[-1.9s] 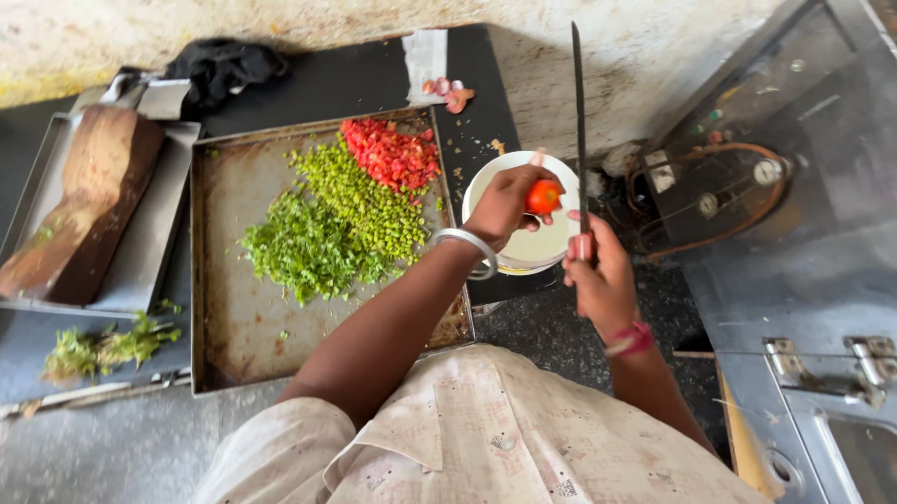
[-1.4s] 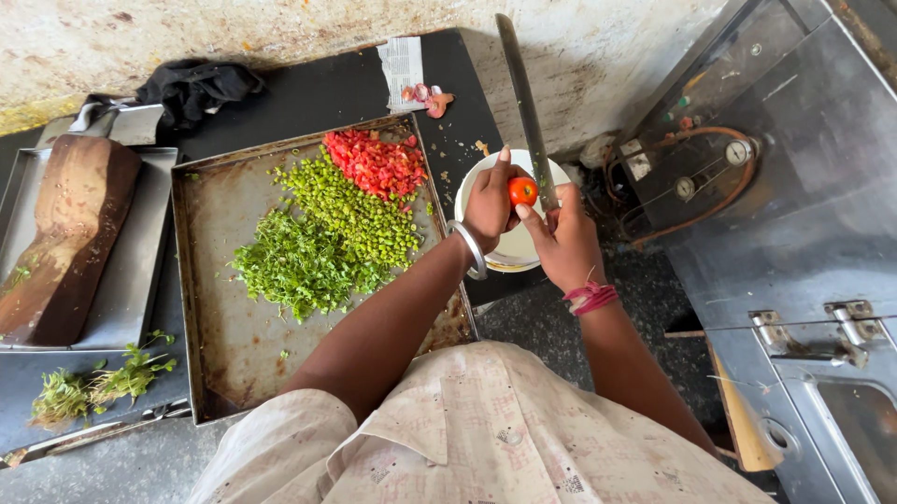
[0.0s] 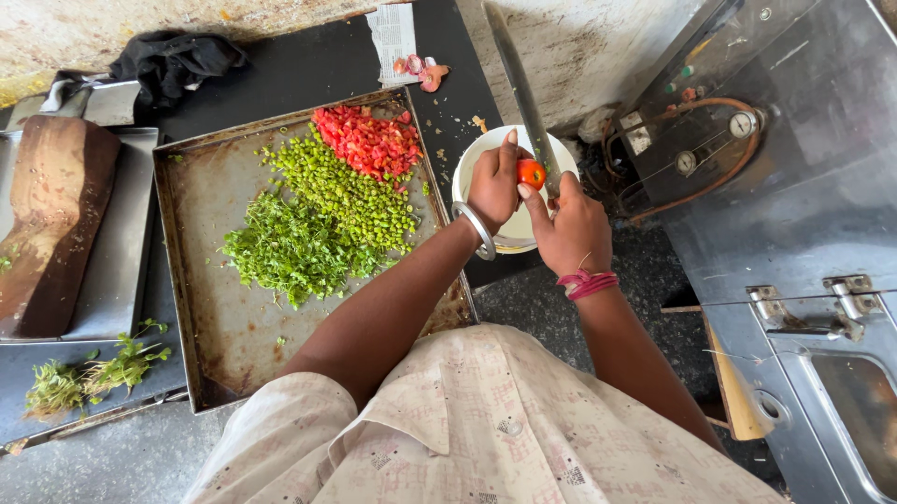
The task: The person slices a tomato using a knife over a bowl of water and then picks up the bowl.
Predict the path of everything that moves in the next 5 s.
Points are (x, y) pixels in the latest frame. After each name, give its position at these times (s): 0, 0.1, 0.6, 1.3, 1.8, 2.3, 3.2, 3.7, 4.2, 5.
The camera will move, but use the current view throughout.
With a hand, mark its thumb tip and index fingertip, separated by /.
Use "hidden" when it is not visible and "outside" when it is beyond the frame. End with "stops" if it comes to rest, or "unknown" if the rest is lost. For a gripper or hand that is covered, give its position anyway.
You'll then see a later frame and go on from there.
long knife with red handle: (534, 123) (533, 124) (531, 118) (533, 151) (542, 182) (542, 170) (557, 168) (595, 188) (547, 169) (518, 164)
red tomato: (530, 174) (529, 174) (525, 175) (526, 168) (543, 165) (523, 161) (508, 172) (503, 177) (498, 181) (514, 175)
left hand: (510, 132)/(533, 170) (510, 133)/(532, 168) (510, 129)/(534, 165) (508, 130)/(522, 164) (526, 134)/(531, 159) (532, 162)/(526, 144) (510, 187)/(510, 145) (509, 221)/(513, 212) (511, 191)/(502, 171) (547, 166)/(533, 164)
right hand: (519, 189)/(554, 202) (519, 188)/(555, 200) (510, 198)/(558, 195) (516, 213)/(540, 233) (544, 196)/(534, 226) (549, 183)/(537, 211) (552, 218)/(545, 221) (619, 242)/(620, 215) (559, 235)/(545, 221) (540, 250)/(547, 213)

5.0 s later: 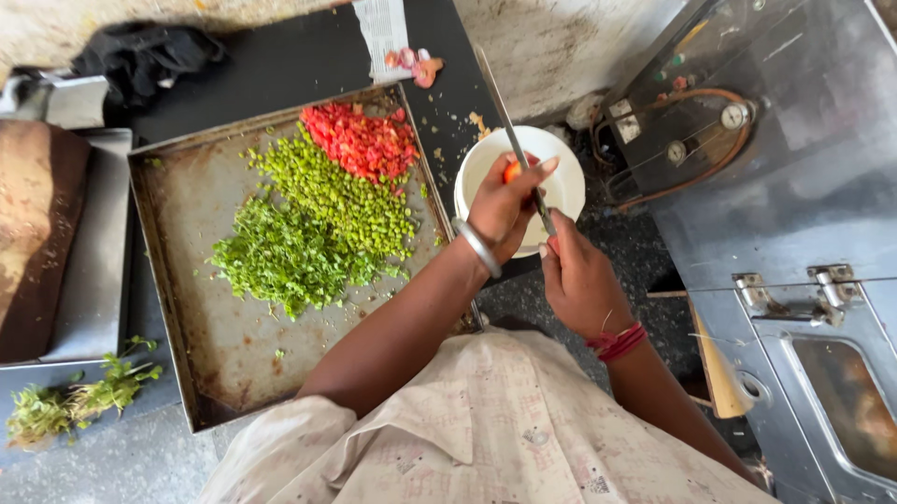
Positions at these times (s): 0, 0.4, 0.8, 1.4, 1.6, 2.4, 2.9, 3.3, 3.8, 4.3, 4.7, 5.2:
long knife with red handle: (521, 161) (508, 158) (493, 163) (482, 169) (484, 170) (510, 143) (506, 152) (504, 148) (505, 151) (545, 163) (521, 170) (494, 165)
red tomato: (517, 172) (505, 171) (493, 177) (497, 186) (495, 187) (516, 177) (521, 184) (530, 190) (531, 197) (511, 195) (497, 211) (487, 203)
left hand: (551, 163)/(536, 160) (534, 159)/(527, 162) (518, 158)/(510, 157) (501, 164)/(512, 167) (497, 165)/(514, 165) (503, 178)/(521, 160) (505, 190)/(524, 164) (512, 194)/(536, 172) (521, 206)/(541, 181) (512, 199)/(522, 181) (515, 203)/(506, 189) (463, 175)/(487, 178)
right hand: (545, 248)/(551, 210) (542, 250)/(556, 255) (535, 248)/(550, 246) (530, 246)/(545, 240) (530, 245)/(547, 239) (540, 235)/(543, 246) (539, 241)/(538, 251) (539, 233)/(531, 240) (539, 231)/(529, 244) (577, 238)/(560, 260) (554, 240)/(546, 260) (538, 243)/(534, 263)

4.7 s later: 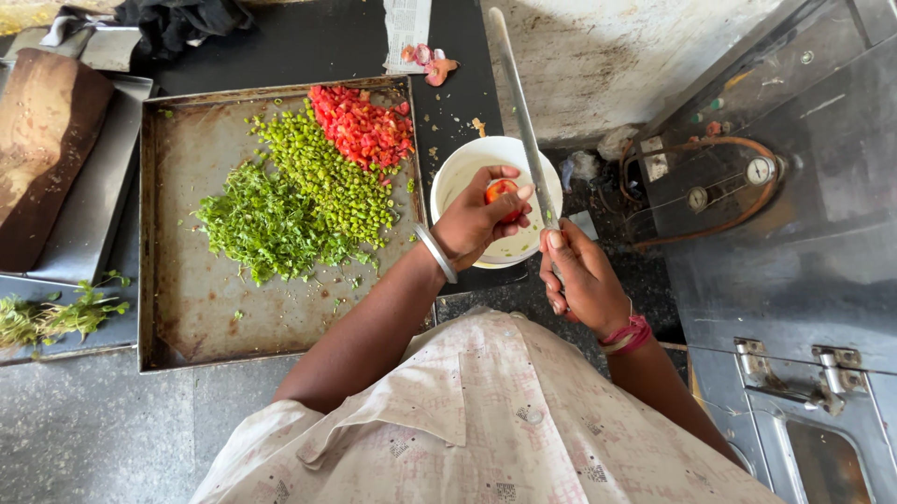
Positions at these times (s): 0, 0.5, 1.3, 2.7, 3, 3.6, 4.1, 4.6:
long knife with red handle: (533, 157) (507, 147) (491, 150) (503, 138) (505, 137) (509, 131) (507, 141) (500, 149)
red tomato: (503, 199) (494, 187) (499, 196) (497, 175) stops
left hand: (522, 193)/(516, 179) (475, 155)/(499, 162) (490, 162)/(512, 175) (507, 177)/(488, 166) (499, 173)/(491, 158) (506, 168)/(488, 154) (505, 167)/(491, 158) (488, 170)/(487, 158)
right hand: (553, 232)/(542, 252) (537, 232)/(530, 253) (524, 235)/(527, 254) (528, 227)/(523, 247) (528, 222)/(521, 246) (526, 217)/(521, 241) (520, 238)/(520, 254) (514, 237)/(517, 256)

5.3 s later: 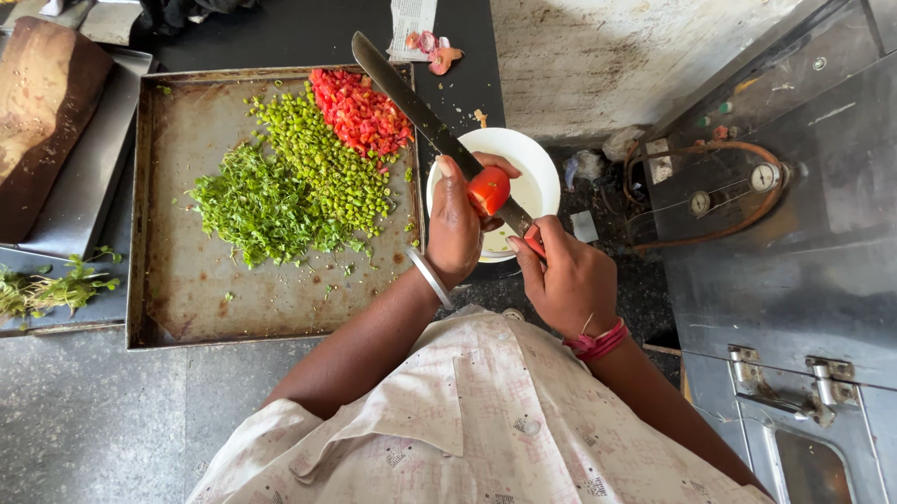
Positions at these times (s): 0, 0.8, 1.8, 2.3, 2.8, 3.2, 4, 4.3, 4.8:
long knife with red handle: (455, 154) (456, 164) (496, 140) (491, 157) (503, 139) (499, 151) (499, 141) (501, 148) (513, 150)
red tomato: (488, 189) (487, 198) (501, 179) (490, 164) (514, 182) (497, 156) (514, 185) (514, 189) (525, 196)
left hand: (444, 159)/(507, 174) (434, 161)/(496, 170) (474, 158)/(516, 162) (466, 142)/(505, 154) (494, 169)/(526, 171) (474, 142)/(509, 145) (510, 193)/(505, 162) (507, 199)/(499, 171) (514, 209)/(505, 182)
right hand: (510, 242)/(533, 241) (516, 243)/(536, 238) (521, 228)/(518, 255) (519, 244)/(519, 270) (524, 227)/(524, 256) (524, 237)/(525, 264) (523, 229)/(524, 251) (524, 240)/(528, 257) (531, 241)/(525, 248)

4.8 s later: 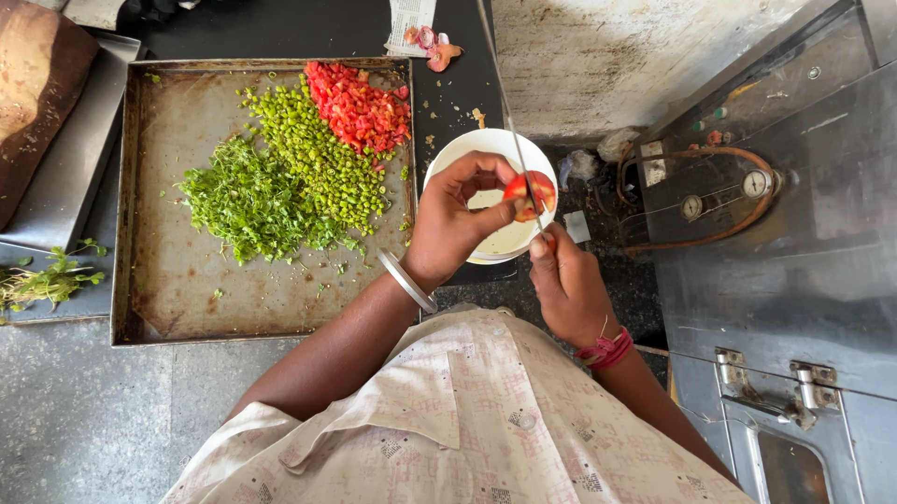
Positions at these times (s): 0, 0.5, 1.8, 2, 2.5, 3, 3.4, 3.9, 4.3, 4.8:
long knife with red handle: (517, 148) (515, 147) (502, 124) (483, 117) (493, 138) (492, 137) (485, 138) (484, 141) (482, 140) (487, 145)
red tomato: (528, 195) (531, 208) (481, 143) (489, 147) (501, 165) (512, 183) (508, 171) (514, 188) (514, 193) (484, 192)
left hand: (517, 208)/(509, 181) (506, 217)/(518, 176) (446, 113)/(486, 127) (452, 116)/(491, 128) (467, 133)/(512, 149) (474, 146)/(527, 157) (483, 148)/(518, 151) (487, 155)/(523, 165) (486, 165)/(521, 173) (453, 157)/(487, 171)
right hand: (533, 240)/(527, 247) (539, 231)/(529, 255) (527, 226)/(508, 257) (516, 216)/(501, 250) (522, 238)/(511, 268) (520, 227)/(515, 257) (515, 231)/(516, 257) (515, 225)/(513, 248) (510, 217)/(502, 234) (522, 230)/(507, 260)

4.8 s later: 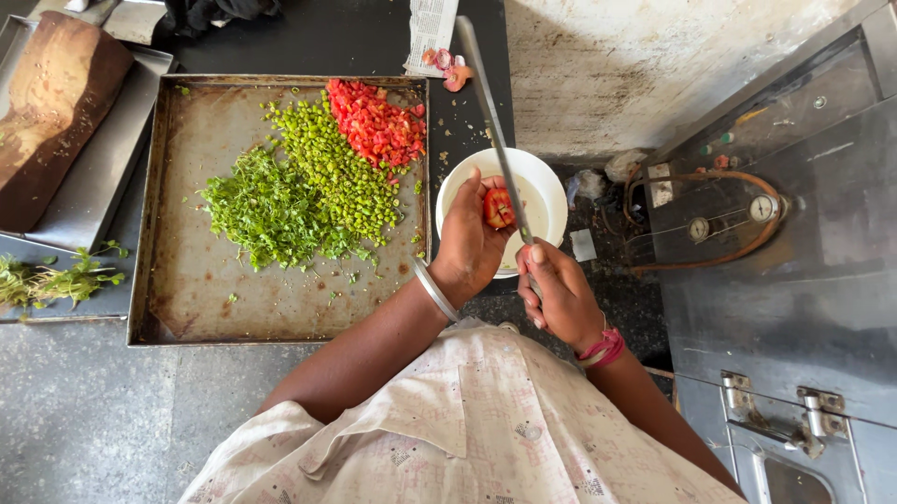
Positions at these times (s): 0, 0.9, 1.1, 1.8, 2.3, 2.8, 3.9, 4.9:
long knife with red handle: (505, 162) (513, 169) (503, 169) (517, 159) (528, 157) (505, 160) (513, 168) (511, 177)
red tomato: (499, 207) (502, 204) (511, 206) (516, 187) (516, 192) (518, 195) (526, 204) (521, 199)
left hand: (469, 172)/(502, 186) (480, 192)/(513, 180) (489, 177)/(532, 175) (502, 201)/(517, 158) (502, 196)/(523, 165) (496, 179)/(518, 165) (507, 189)/(532, 177) (465, 158)/(529, 175)
right hand: (537, 246)/(520, 275) (546, 259)/(533, 287) (535, 252)/(524, 283) (545, 242)/(528, 274) (554, 237)/(529, 270) (533, 244)/(520, 274) (541, 254)/(527, 283) (541, 258)/(528, 290)

